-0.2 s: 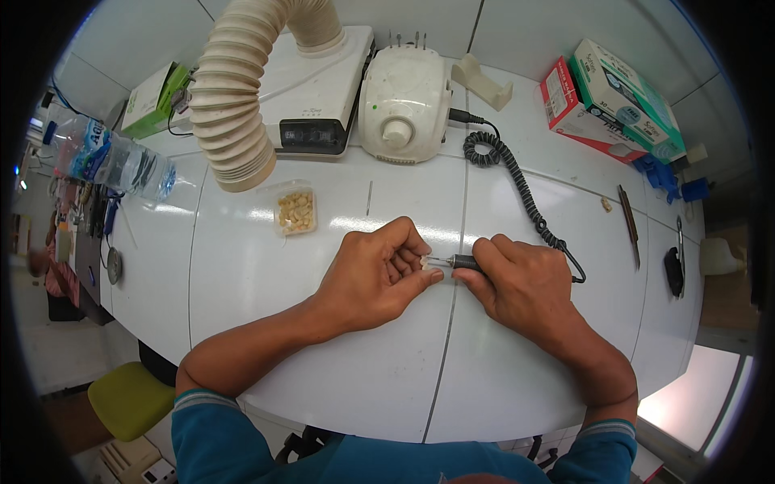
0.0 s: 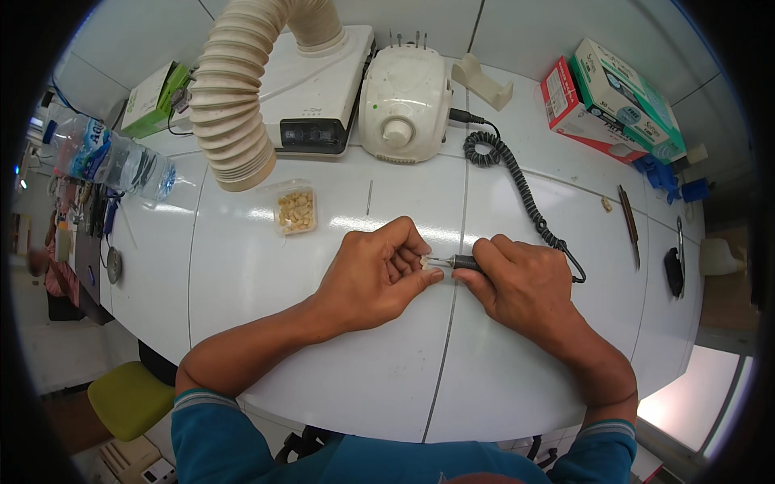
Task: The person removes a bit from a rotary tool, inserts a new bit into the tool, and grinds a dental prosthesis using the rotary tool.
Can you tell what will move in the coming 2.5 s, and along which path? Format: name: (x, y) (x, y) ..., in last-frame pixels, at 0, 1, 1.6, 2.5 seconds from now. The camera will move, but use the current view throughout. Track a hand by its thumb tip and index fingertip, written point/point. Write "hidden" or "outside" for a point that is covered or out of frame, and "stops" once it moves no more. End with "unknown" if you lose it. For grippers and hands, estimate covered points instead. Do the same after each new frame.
black corded rotary tool handpiece: (472, 263) (472, 262) (478, 256) (477, 248)
small tooth-colored dental prosthesis: (425, 261) (424, 262) (423, 265) (413, 237)
right hand: (455, 278)/(488, 266) (455, 278)/(489, 268) (461, 269)/(495, 263) (462, 259)/(489, 251)

